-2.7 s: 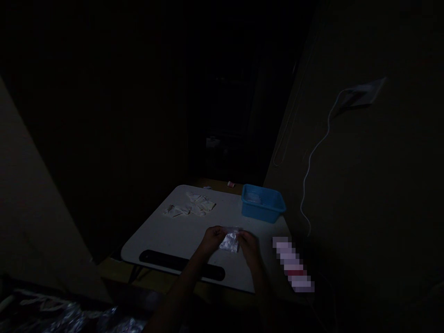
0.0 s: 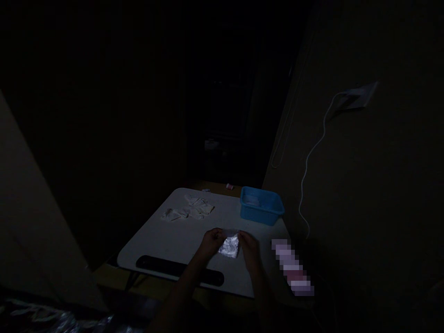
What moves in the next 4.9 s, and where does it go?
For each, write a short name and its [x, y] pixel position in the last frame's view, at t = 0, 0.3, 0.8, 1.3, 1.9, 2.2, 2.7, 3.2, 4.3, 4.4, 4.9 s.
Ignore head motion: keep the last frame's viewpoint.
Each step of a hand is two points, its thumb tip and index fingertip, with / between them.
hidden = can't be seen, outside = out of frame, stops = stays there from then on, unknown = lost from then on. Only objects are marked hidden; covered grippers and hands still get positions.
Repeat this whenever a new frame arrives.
small clear plastic bag with white contents: [230, 244] [229, 244] [229, 242] [231, 240] [231, 235] [233, 230] [232, 230] [232, 230] [232, 235] [232, 234] [231, 239]

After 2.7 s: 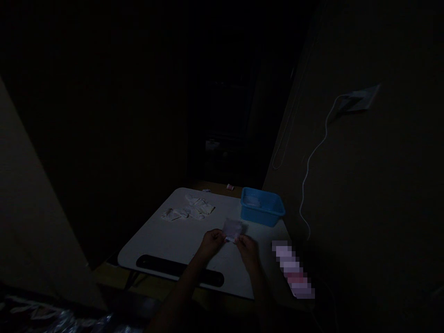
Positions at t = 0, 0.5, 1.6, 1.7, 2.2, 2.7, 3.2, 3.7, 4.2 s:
small clear plastic bag with white contents: [232, 230] [233, 230] [232, 236] [232, 235] [231, 239] [230, 243] [229, 245] stops

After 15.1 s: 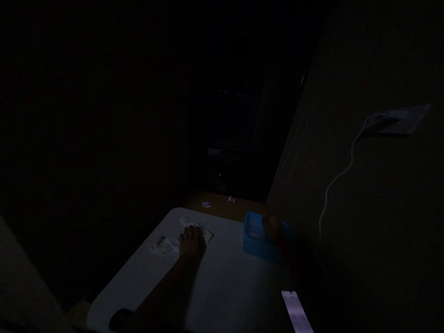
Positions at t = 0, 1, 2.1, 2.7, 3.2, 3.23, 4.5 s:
white glove: [198, 232] [209, 255] [239, 287] [246, 291] [241, 289] [241, 289] [229, 278]
left hand: [202, 238]/[200, 229] [225, 267]/[235, 254] [238, 256]/[239, 252] [234, 270]/[234, 266] [239, 283]/[235, 271] [237, 284]/[233, 273] [210, 275]/[210, 269]
right hand: [260, 214]/[258, 214] [230, 266]/[226, 260] [258, 251]/[254, 248] [265, 246]/[262, 244] [276, 241]/[271, 240] [276, 240]/[272, 239] [275, 255]/[272, 258]

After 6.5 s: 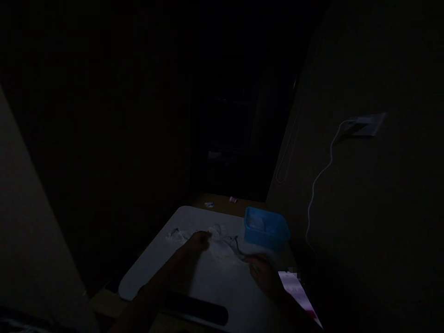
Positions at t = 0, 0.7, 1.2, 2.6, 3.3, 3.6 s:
white glove: [224, 246] [219, 267] [216, 276] stops
left hand: [209, 240]/[212, 235] [207, 258]/[210, 256] [203, 285]/[202, 297] [197, 261]/[203, 254] [213, 332]/[222, 312] [215, 328]/[220, 313]
right hand: [252, 265]/[242, 260] [231, 317]/[217, 311] [236, 275]/[229, 269] [237, 258]/[233, 252] [218, 247]/[220, 245] unknown

